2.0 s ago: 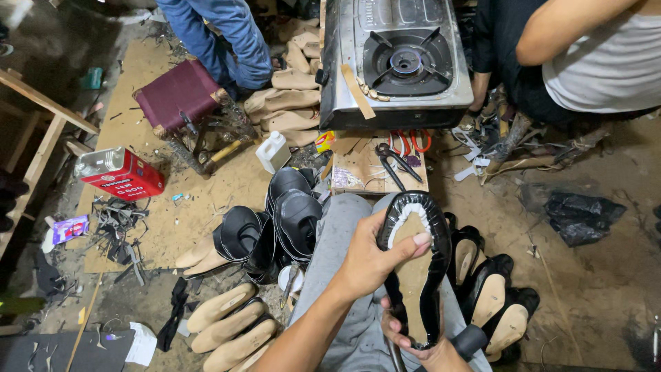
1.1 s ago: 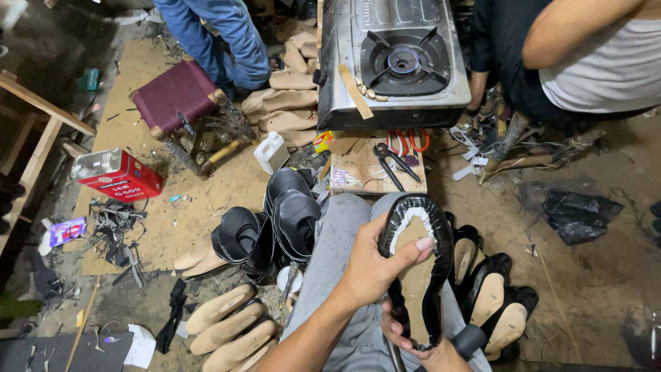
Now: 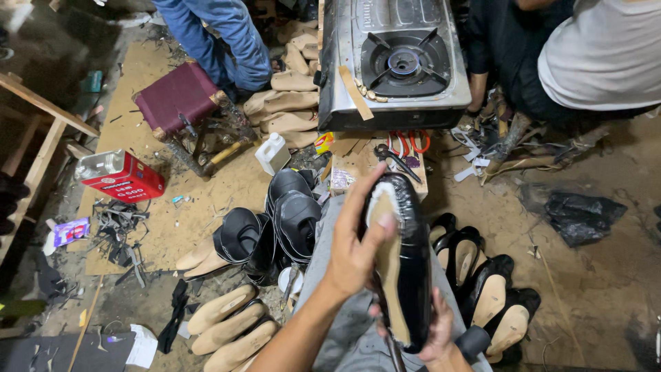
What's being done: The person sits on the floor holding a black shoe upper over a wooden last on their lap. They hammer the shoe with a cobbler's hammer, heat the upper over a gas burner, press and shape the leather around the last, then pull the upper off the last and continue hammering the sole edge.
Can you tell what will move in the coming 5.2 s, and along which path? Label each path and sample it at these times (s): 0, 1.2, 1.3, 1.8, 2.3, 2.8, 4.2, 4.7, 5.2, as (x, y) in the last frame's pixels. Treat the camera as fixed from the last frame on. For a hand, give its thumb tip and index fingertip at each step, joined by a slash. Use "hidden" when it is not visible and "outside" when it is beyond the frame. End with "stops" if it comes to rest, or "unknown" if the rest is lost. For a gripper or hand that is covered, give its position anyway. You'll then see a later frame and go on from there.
black shoe on wooden last: (401, 263) (391, 252) (395, 247) (396, 230) (393, 231) (395, 234) (371, 220) (363, 200) (358, 189)
tan shank strip: (356, 92) (356, 92) (356, 92) (356, 92) (356, 92) (356, 92) (356, 92) (345, 71) (398, 19)
left hand: (389, 219)/(381, 171) (359, 177)/(387, 163) (351, 172)/(399, 169) (382, 200)/(424, 210) (378, 202)/(420, 210) (380, 203)/(421, 213) (415, 220)/(413, 200) (322, 207)/(319, 193) (319, 197)/(317, 186)
right hand: (439, 291)/(386, 277) (383, 315)/(416, 272) (387, 312)/(423, 272) (383, 297)/(422, 258) (380, 297)/(419, 259) (380, 298)/(419, 260) (464, 178)/(461, 171) (354, 93)/(353, 85) (399, 37)/(400, 37)

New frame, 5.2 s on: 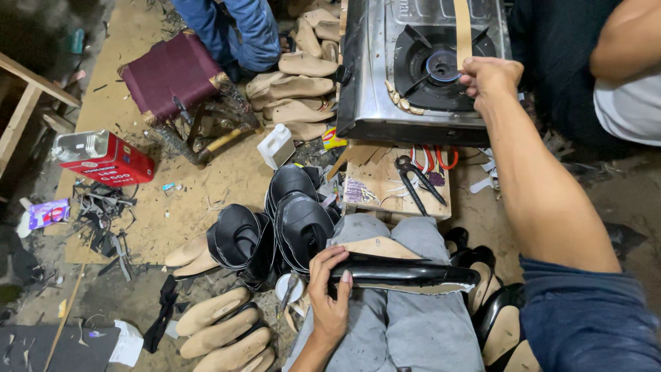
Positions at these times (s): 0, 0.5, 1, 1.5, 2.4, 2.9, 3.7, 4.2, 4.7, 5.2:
black shoe on wooden last: (401, 269) (410, 272) (417, 274) (414, 282) (401, 257) (410, 275) (409, 272) (409, 274) (412, 283) (405, 281)
tan shank strip: (463, 31) (460, 49) (437, 127) (410, 267) (402, 247) (412, 262) (403, 261) (410, 263) (402, 270) (392, 265)
black-handled cobbler's hammer: outside outside outside outside outside outside (459, 311) (519, 336) (504, 300) (443, 294)
left hand: (349, 273)/(346, 255) (362, 287)/(354, 257) (369, 254)/(356, 239) (345, 257)/(361, 247) (351, 250)/(343, 236) (359, 263)/(352, 248) (358, 261)/(353, 245) (356, 263)/(350, 245) (377, 296)/(351, 252) (379, 298)/(349, 251)
right hand: (464, 57)/(464, 57) (463, 69)/(466, 69) (484, 172)/(479, 169) (479, 288)/(470, 276) outside outside (442, 339)/(450, 341) (511, 358)/(504, 353) (490, 340)/(493, 348) (425, 342)/(431, 329)

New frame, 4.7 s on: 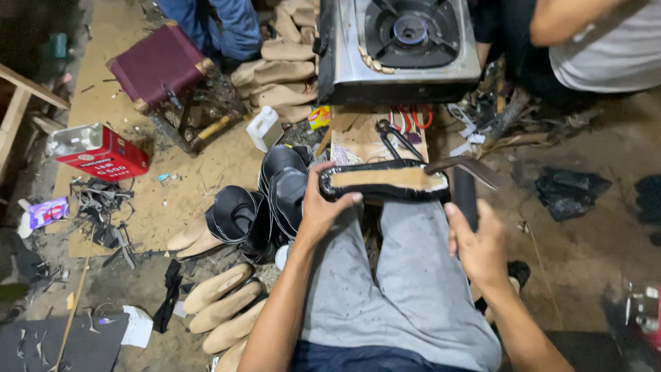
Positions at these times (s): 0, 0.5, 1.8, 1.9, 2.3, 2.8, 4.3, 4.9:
black shoe on wooden last: (384, 182) (379, 181) (402, 183) (401, 184) (490, 222) (540, 261) hidden hidden
tan shank strip: (378, 179) (369, 177) (409, 179) (412, 181) hidden hidden hidden hidden
black-handled cobbler's hammer: (465, 202) (410, 196) (463, 223) (462, 253) (441, 339) (441, 339) (441, 339) hidden
left hand: (357, 194)/(334, 165) (360, 198)/(332, 164) (396, 209)/(403, 156) (396, 209)/(406, 156) (497, 253)/(484, 196) (408, 211)/(407, 184) (280, 257)/(280, 254) (198, 232)/(202, 228)
right hand: (447, 214)/(452, 223) (392, 207)/(398, 201) (458, 235)/(463, 241) (462, 266)/(461, 265) (481, 305)/(506, 281) (543, 270)/(541, 264) (315, 224)/(307, 218) (291, 216)/(284, 213)

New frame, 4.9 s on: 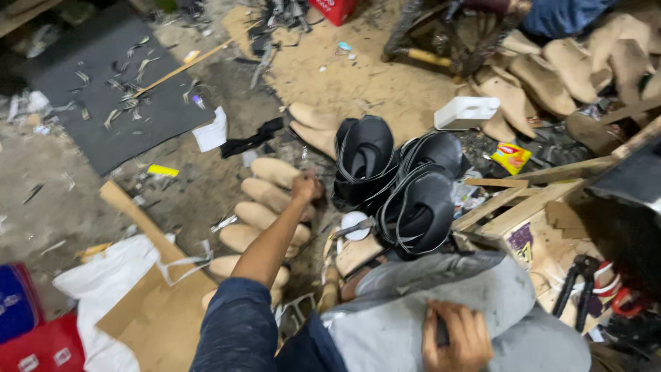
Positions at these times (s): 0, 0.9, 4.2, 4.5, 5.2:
bare wooden shoe last: (318, 138) (325, 134) hidden outside outside
left hand: (322, 165)/(327, 164) (318, 105)/(311, 110) outside outside outside

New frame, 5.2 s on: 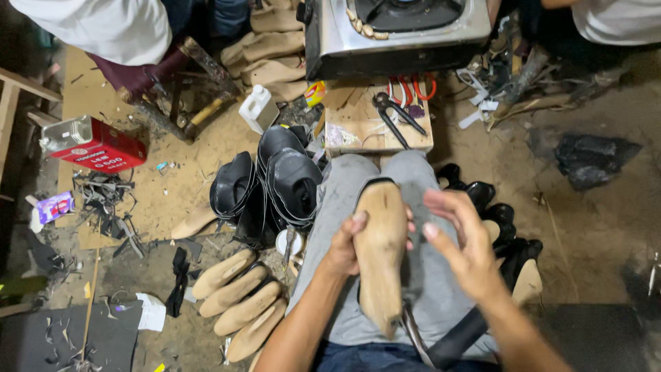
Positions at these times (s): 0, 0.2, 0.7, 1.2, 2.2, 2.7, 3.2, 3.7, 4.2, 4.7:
bare wooden shoe last: (380, 253) (392, 277) (385, 275) (395, 220) (364, 184) (384, 179) (382, 180) (378, 182) (383, 181) (385, 190)
black leather shoe upper: (294, 184) (294, 184) (294, 184) (294, 184) (294, 184) (294, 184) (294, 184) (294, 184) (294, 184) (290, 165)
left hand: (358, 215)/(402, 202) (376, 244)/(418, 224) (368, 241)/(410, 222) (356, 209)/(358, 167) (438, 193)/(445, 136) (355, 183)/(331, 152) (336, 207)/(321, 169) (330, 207)/(316, 173) (302, 192)/(301, 173) (288, 173)/(263, 163)
right hand: (426, 232)/(424, 197) (405, 232)/(392, 205) (391, 233)/(384, 218) (442, 179)/(434, 176) (435, 180)/(425, 179) (435, 169)/(430, 175) (444, 169)/(436, 172) (440, 170)/(432, 171) (445, 175)/(450, 165) (463, 164)/(466, 153)

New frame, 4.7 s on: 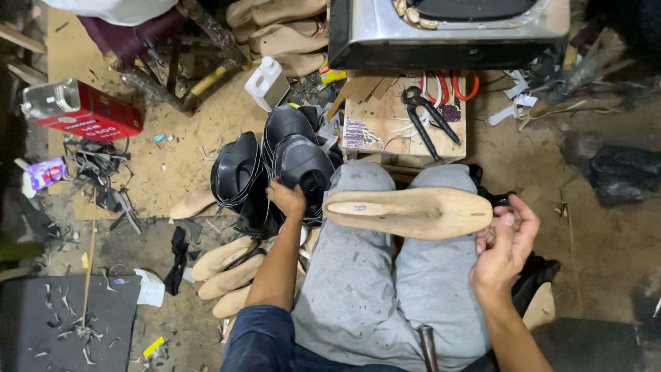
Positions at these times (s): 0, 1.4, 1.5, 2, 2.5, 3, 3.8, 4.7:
black leather shoe upper: (302, 170) (415, 236) (415, 247) (428, 238) (425, 212) (411, 31) (479, 9) (472, 198)
left hand: (298, 179)/(272, 168) (342, 290)/(336, 279) (343, 293)/(336, 292) (333, 253)/(321, 208) (325, 211)/(316, 172) (348, 61)/(339, 43) (416, 0)/outside (344, 185)/(347, 160)
right hand: (509, 216)/(513, 200) (503, 252)/(503, 232) (504, 248)/(504, 231) (532, 212)/(513, 194) (536, 194)/(525, 180) (492, 263)/(491, 246) (470, 262)/(466, 252) (604, 218)/(561, 204)

